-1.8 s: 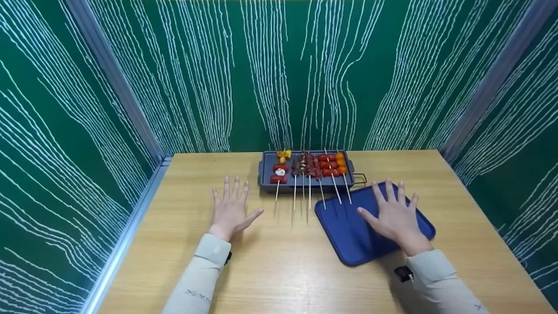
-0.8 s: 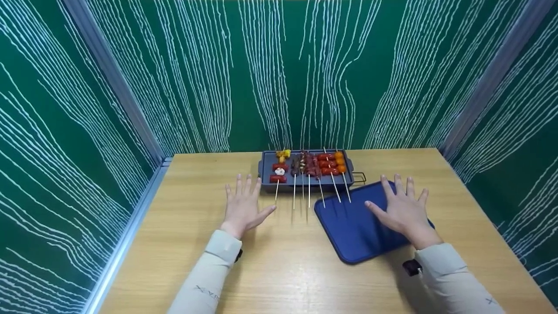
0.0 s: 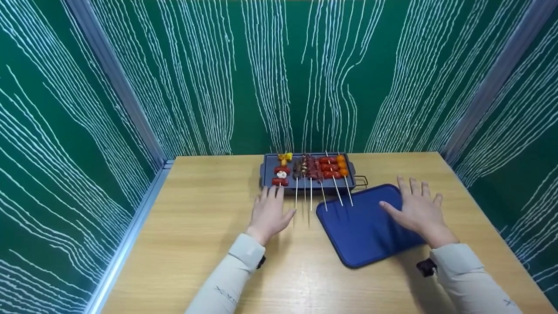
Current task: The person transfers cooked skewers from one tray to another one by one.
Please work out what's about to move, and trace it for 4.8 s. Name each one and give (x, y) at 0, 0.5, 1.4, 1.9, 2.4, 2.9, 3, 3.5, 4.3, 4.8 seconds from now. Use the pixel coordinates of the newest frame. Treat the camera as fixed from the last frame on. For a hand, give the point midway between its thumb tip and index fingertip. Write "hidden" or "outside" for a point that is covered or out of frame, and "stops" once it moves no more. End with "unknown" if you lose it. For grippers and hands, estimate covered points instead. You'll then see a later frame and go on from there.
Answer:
blue plastic tray: (375, 226) (375, 226) (375, 226) (375, 226) (376, 225) (375, 225) (374, 226) (367, 227) (352, 228) (343, 229)
left hand: (300, 196) (312, 205) (334, 224) (341, 230) (343, 235) (339, 231) (338, 231) (330, 230) (312, 227) (304, 227)
right hand: (400, 186) (410, 186) (422, 197) (429, 207) (433, 213) (435, 215) (435, 216) (430, 219) (413, 224) (406, 227)

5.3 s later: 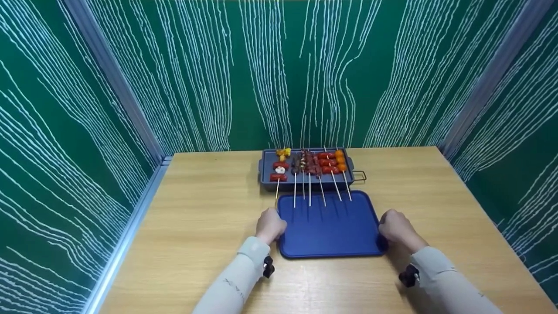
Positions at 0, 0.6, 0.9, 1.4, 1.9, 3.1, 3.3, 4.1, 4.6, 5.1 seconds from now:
blue plastic tray: (330, 224) (314, 226) stops
left hand: (292, 221) (275, 220) (273, 221) (273, 222) (271, 219) stops
right hand: (394, 228) (379, 232) (377, 233) (376, 235) (374, 220) (361, 184) (360, 186) (354, 186) (356, 183) (357, 182)

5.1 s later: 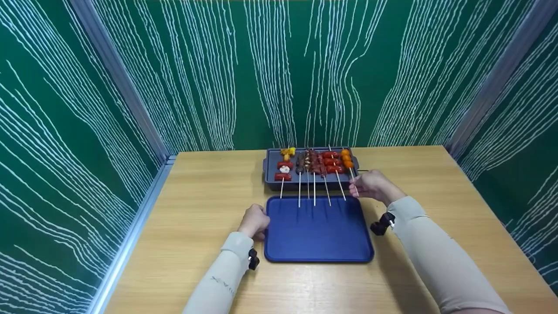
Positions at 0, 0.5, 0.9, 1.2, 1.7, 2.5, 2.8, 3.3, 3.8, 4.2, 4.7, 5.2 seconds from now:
orange ball skewer: (349, 166) (351, 166) (354, 166) (355, 169) (356, 175) (361, 192) (362, 198) (361, 213) (358, 222) stops
right hand: (362, 182) (364, 183) (369, 186) (371, 190) (375, 197) (378, 217) (378, 224) (380, 240) (377, 247) (374, 246) stops

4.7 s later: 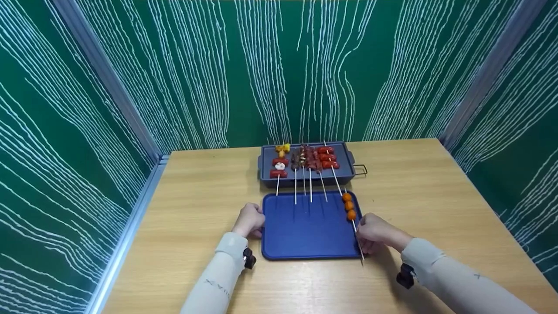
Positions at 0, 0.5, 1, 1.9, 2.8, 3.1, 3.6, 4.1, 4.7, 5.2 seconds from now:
right hand: (371, 237) (370, 236) (369, 217) (364, 187) (354, 182) (347, 184) (346, 182) (343, 181) (344, 180) (348, 177)

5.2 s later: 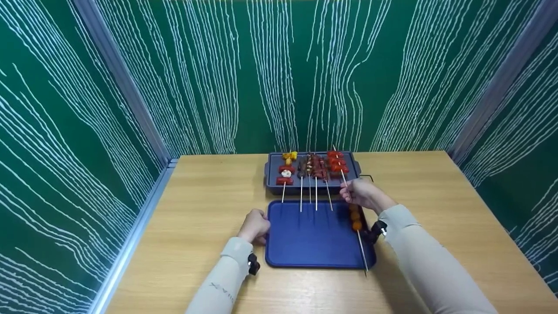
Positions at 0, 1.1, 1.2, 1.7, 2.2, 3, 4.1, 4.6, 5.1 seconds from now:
red sausage skewer: (340, 169) (349, 165) (349, 166) (349, 169) (349, 175) (350, 188) (351, 212) (350, 223) (346, 228)
right hand: (354, 187) (361, 185) (362, 186) (364, 191) (365, 198) (369, 210) (367, 235) (366, 249) (362, 251)

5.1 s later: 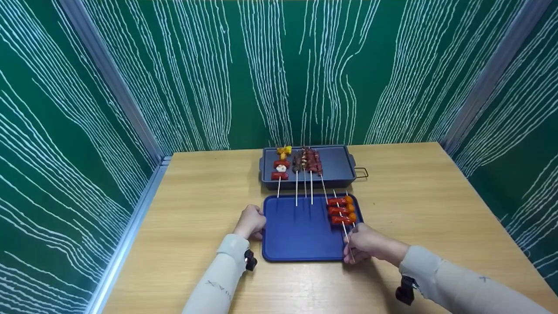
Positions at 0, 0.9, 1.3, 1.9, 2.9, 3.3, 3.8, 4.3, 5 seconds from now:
right hand: (358, 243) (356, 240) (358, 243) (356, 224) (344, 188) (340, 187) (335, 187) stops

